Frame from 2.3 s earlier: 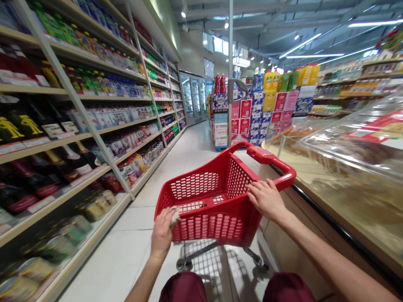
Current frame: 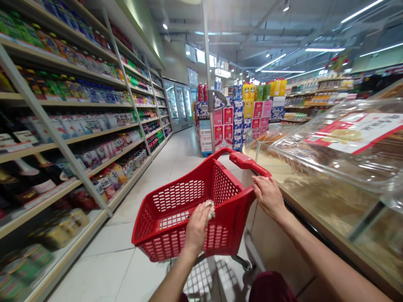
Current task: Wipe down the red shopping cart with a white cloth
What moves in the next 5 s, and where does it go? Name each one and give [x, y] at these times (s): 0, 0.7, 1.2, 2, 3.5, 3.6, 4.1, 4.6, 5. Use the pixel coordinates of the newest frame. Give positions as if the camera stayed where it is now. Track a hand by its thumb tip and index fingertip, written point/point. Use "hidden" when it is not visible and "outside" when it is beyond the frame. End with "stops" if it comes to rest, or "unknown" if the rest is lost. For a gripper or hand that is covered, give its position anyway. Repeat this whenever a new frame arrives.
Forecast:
red shopping cart: [198, 209] [199, 207] [200, 205] [201, 204] [204, 198] [206, 197] [203, 196] stops
white cloth: [210, 209] [205, 211] [179, 219] [169, 225] [182, 231] [197, 234] [190, 227] [181, 224] [200, 232]
left hand: [206, 216]/[214, 204] [192, 222]/[199, 210] [168, 232]/[176, 219] [165, 233]/[171, 220] [180, 237]/[187, 227] [186, 239]/[193, 230] [190, 235]/[198, 226] [182, 233]/[189, 223] [196, 233]/[202, 226]
right hand: [253, 186]/[249, 178] [228, 202]/[224, 196] [220, 206]/[215, 200] [221, 207]/[217, 198] [217, 219]/[214, 209] [220, 217]/[218, 208] [224, 223]/[221, 209] stops

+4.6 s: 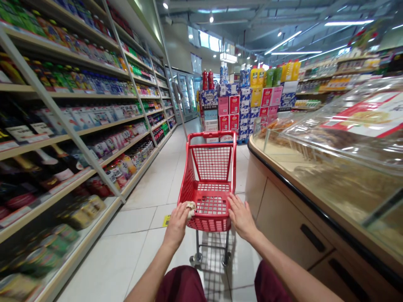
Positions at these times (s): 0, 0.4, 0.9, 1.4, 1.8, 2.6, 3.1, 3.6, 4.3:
white cloth: [190, 209] [209, 217] [221, 216] [225, 215] [226, 214] [197, 235] [220, 213] [230, 220] [203, 218]
left hand: [192, 217]/[198, 209] [204, 217]/[210, 211] [212, 221]/[219, 211] [216, 226]/[223, 216] [214, 224]/[221, 215] [190, 243]/[199, 231] [218, 238]/[226, 230] [233, 232]/[240, 227] [206, 232]/[212, 226]
right hand: [231, 211]/[228, 199] [232, 210]/[228, 198] [232, 211]/[229, 198] [232, 211]/[227, 199] [232, 211]/[227, 199] [233, 209]/[229, 198] [240, 207]/[233, 200] [242, 204]/[235, 200] [232, 205]/[228, 206]

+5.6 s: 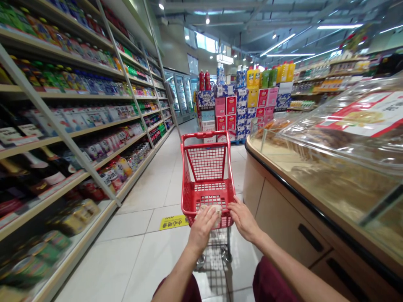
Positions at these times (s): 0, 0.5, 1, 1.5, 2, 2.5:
white cloth: [215, 212] [200, 215] [194, 213] [202, 212] [220, 216] [215, 213]
left hand: [204, 223]/[212, 214] [197, 221]/[205, 211] [192, 219]/[200, 209] [200, 219]/[206, 209] [213, 220]/[218, 210] [213, 218]/[213, 201]
right hand: [230, 211]/[225, 209] [229, 215]/[222, 211] [230, 216]/[225, 205] [231, 216]/[227, 203] [232, 217]/[230, 201] [217, 220]/[213, 204]

